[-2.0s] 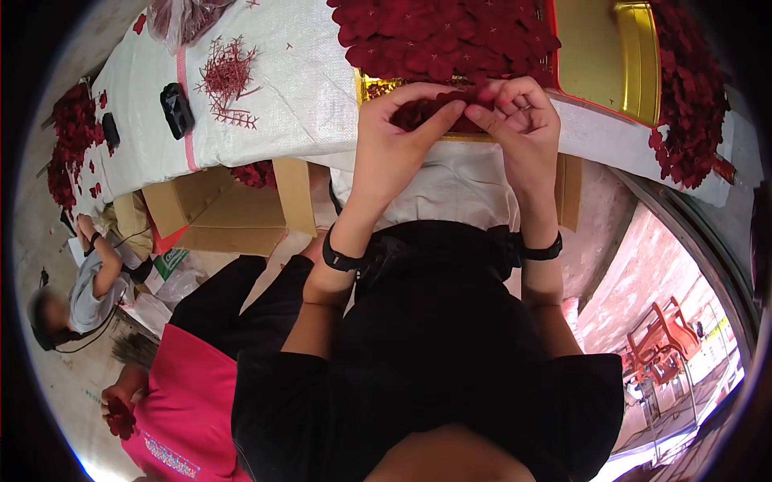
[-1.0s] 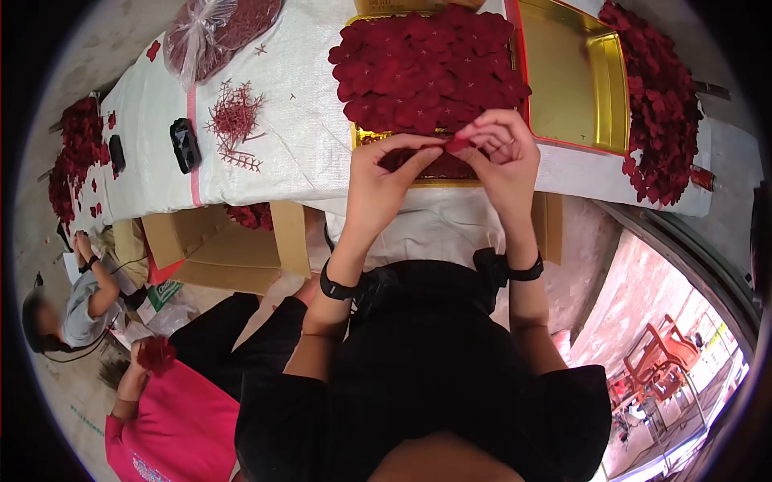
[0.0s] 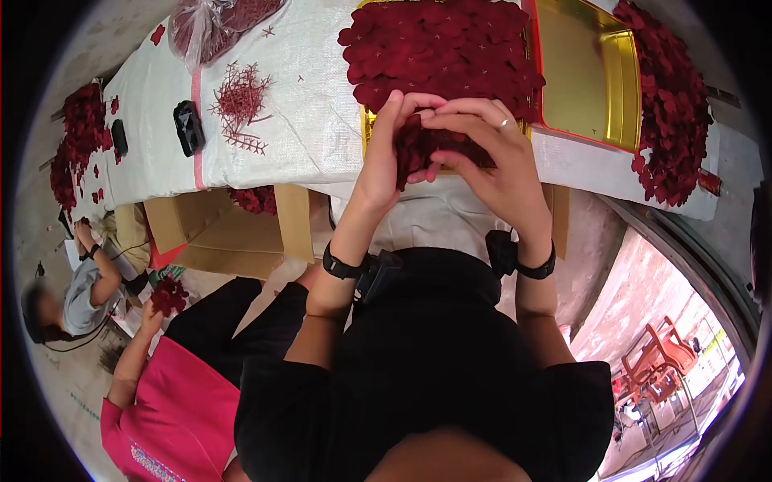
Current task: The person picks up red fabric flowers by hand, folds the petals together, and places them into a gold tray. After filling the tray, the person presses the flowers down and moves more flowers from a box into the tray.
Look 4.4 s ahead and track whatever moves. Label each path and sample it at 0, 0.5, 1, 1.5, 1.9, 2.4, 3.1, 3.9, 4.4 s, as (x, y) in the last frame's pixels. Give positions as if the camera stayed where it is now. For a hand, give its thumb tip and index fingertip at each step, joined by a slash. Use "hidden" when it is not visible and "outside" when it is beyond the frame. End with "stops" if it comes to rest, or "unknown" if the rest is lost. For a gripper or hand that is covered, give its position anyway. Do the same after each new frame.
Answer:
bunch of red fabric petals: (411, 147) (412, 160) (403, 139) (389, 139) (387, 135) (391, 142) (415, 147) stops
red fabric flower: hidden (456, 129) (454, 135) (436, 127) (443, 130) (451, 134) (474, 145) (476, 137) (475, 125)
left hand: (392, 90)/(447, 108) (424, 119)/(447, 132) (451, 149)/(447, 120) (433, 145)/(424, 120) (430, 135)/(423, 122) (432, 142)/(427, 129) (460, 151)/(464, 135) (469, 155)/(461, 135) (468, 146)/(459, 136)
right hand: (444, 151)/(439, 124) (477, 129)/(472, 112) (486, 130)/(488, 110) (474, 161)/(476, 152) (481, 154)/(481, 144) (481, 145)/(486, 128) (476, 136)/(497, 119) (492, 136)/(515, 121) (491, 133)/(516, 119)

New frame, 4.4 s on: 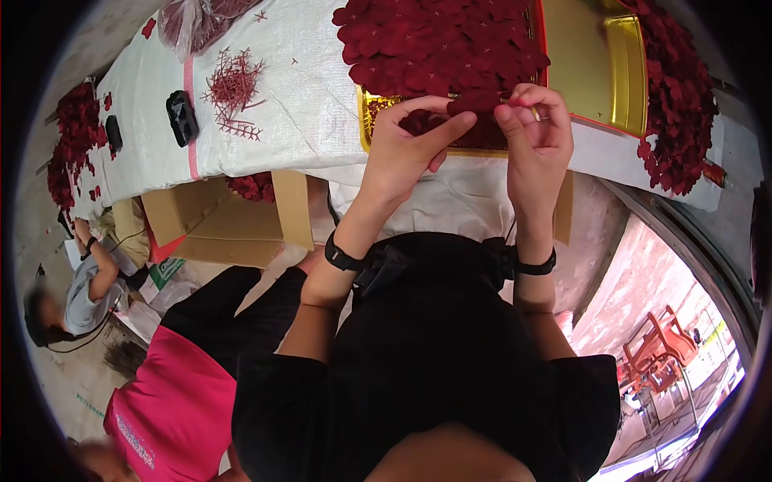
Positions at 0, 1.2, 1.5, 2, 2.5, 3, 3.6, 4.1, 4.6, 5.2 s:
bunch of red fabric petals: (419, 123) (426, 126) (422, 131) (433, 153) (407, 127) (419, 122) (407, 121) (374, 117) (394, 122) (409, 128)
red fabric flower: (478, 102) (498, 105) (489, 116) (492, 146) (536, 50) hidden hidden hidden hidden hidden
red fabric flower: hidden hidden hidden hidden hidden hidden (452, 113) (422, 93) (450, 104) (468, 104)
left hand: (470, 124)/(460, 115) (482, 127)/(478, 110) (473, 127)/(474, 106) (471, 142)/(475, 122) (397, 78)/(444, 88) (395, 76)/(429, 75) (455, 124)/(442, 104) (418, 104)/(406, 100) (441, 113)/(431, 105) (460, 122)/(454, 109)
right hand: (495, 111)/(521, 97) (489, 113)/(511, 83) (489, 122)/(497, 108) (492, 148)/(498, 138) (530, 46)/(539, 38) (443, 127)/(447, 103) (478, 107)/(489, 88) (463, 139)/(466, 131) (476, 127)/(478, 112) (473, 131)/(480, 114)

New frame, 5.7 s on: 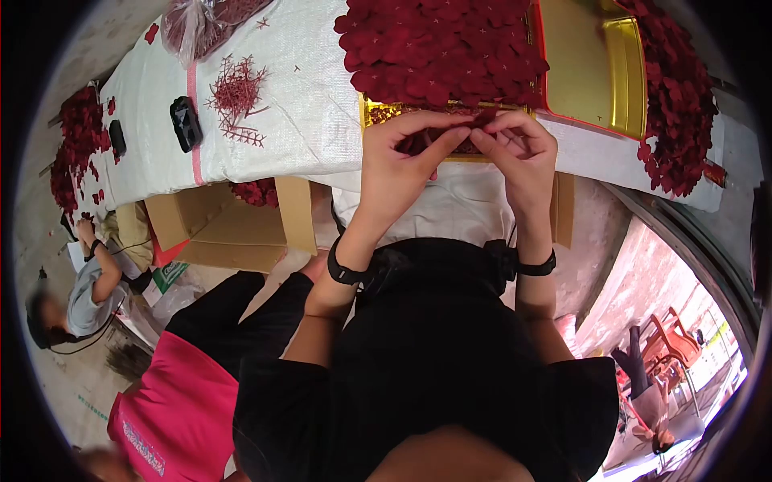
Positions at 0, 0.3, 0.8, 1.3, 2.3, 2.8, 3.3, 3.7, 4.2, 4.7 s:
bunch of red fabric petals: (414, 142) (413, 146) (372, 117) (389, 132) (411, 133) (403, 132) (389, 126) (385, 128) (389, 127) (397, 129)
red fabric flower: (478, 122) (479, 133) (491, 73) hidden hidden hidden hidden hidden hidden hidden
red fabric flower: hidden hidden hidden hidden (463, 119) (452, 121) (440, 111) (436, 110) (443, 109) (448, 112)
left hand: (459, 138)/(463, 120) (451, 139)/(461, 127) (401, 94)/(416, 86) (358, 80)/(422, 88) (458, 139)/(454, 114) (443, 124)/(435, 111) (432, 123)/(423, 111) (431, 119)/(420, 111) (433, 121)/(426, 112) (443, 124)/(437, 116)
right hand: (476, 139)/(489, 126) (473, 145)/(508, 152) (480, 76)/(494, 68) (473, 73)/(481, 61) (465, 124)/(472, 126) (465, 130)/(471, 128) (471, 139)/(474, 132) (473, 137)/(472, 131) (473, 135)/(471, 121) (471, 133)/(477, 114)

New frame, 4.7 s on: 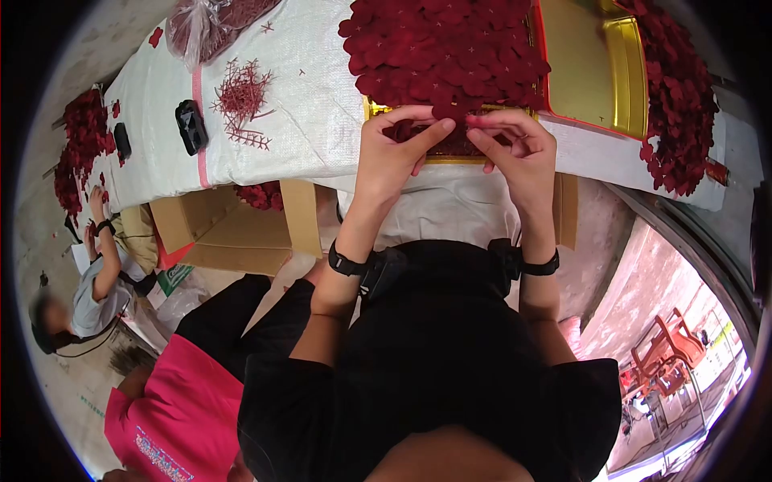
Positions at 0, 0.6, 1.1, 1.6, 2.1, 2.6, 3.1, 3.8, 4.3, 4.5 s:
bunch of red fabric petals: (402, 131) (411, 136) (409, 139) (411, 135) (402, 148) (421, 229) hidden hidden (387, 141) (368, 132)
red fabric flower: (452, 114) (461, 126) (461, 143) (467, 134) (459, 140) (480, 202) (493, 230) (479, 241) (450, 107) (477, 48)
left hand: (448, 126)/(441, 119) (456, 135)/(455, 123) (456, 149)/(456, 135) (451, 143)/(453, 130) (437, 140)/(447, 126) (451, 197)/(469, 177) (466, 231)/(484, 215) (458, 238)/(480, 216) (429, 116)/(419, 101) (407, 106)/(399, 95)
right hand: (475, 135)/(481, 116) (472, 143)/(480, 119) (472, 148)/(482, 104) (468, 145)/(473, 131) (469, 151)/(473, 137) (474, 186)/(482, 177) (490, 204)/(483, 204) (486, 217)/(484, 211) (469, 115)/(468, 98) (472, 46)/(475, 38)

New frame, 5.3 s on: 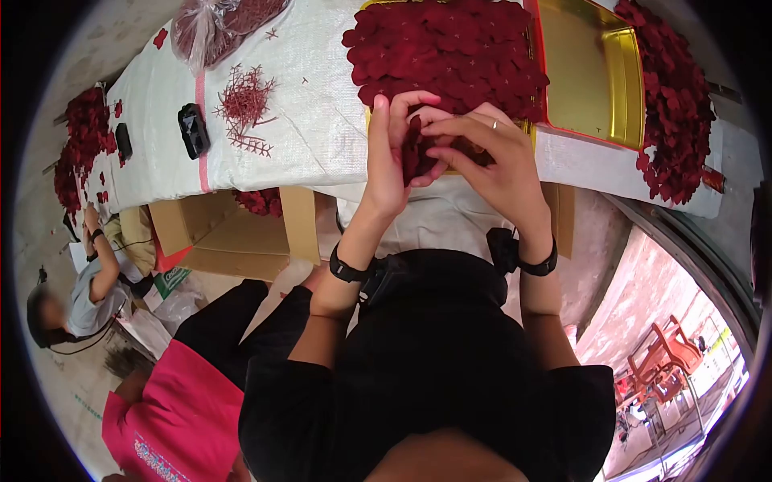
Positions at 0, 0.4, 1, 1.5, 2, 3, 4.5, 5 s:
bunch of red fabric petals: (416, 149) (417, 147) (406, 143) (398, 142) (398, 140) (411, 146) (405, 169) (408, 204)
red fabric flower: hidden hidden (456, 138) (444, 137) (446, 134) (458, 144) (462, 166) (475, 198)
left hand: (373, 95)/(435, 103) (393, 98)/(437, 104) (444, 149)/(441, 125) (431, 135)/(429, 133) (433, 138)/(426, 130) (448, 144)/(452, 134) (440, 158)/(449, 152) (448, 191)/(463, 178)
right hand: (442, 151)/(435, 128) (437, 165)/(436, 134) (477, 148)/(473, 128) (470, 157)/(476, 149) (473, 157)/(480, 151) (475, 151)/(474, 136) (472, 163)/(503, 188) (487, 182)/(508, 198)

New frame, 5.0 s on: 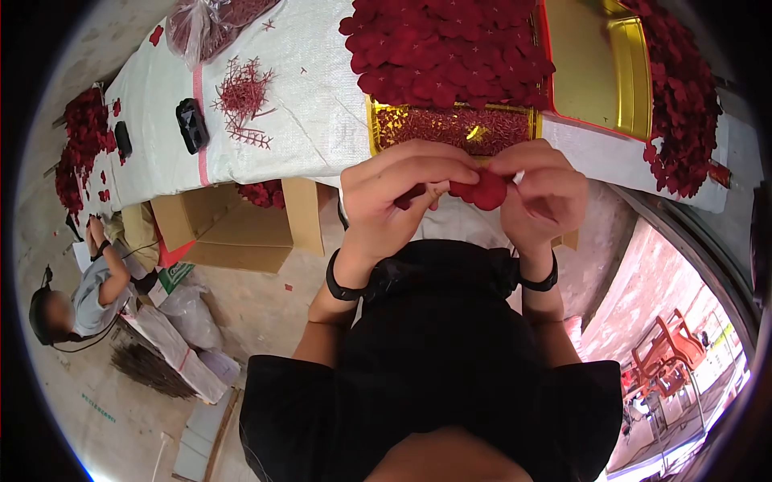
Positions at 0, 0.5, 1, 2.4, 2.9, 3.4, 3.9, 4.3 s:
bunch of red fabric petals: (409, 195) (406, 166) (402, 144) (394, 120) (387, 129) (397, 131) (402, 128) (408, 133)
red fabric flower: (480, 189) (477, 175) (529, 47) hidden hidden hidden hidden hidden
red fabric flower: hidden (443, 179) (430, 110) (429, 102) (436, 111) (463, 108) (466, 116) (472, 118)
left hand: (452, 182)/(467, 168) (448, 164)/(458, 157) (423, 109)/(432, 87) (419, 101)/(434, 91) (425, 111)/(434, 98) (451, 124)/(439, 90) (451, 118)/(444, 103) (454, 123)/(449, 115)
right hand: (493, 172)/(515, 189) (477, 170)/(479, 160) (531, 42)/(537, 33) (487, 139)/(489, 128) (492, 137)/(492, 128) (500, 137)/(506, 114) (474, 140)/(480, 123) (477, 140)/(481, 123)

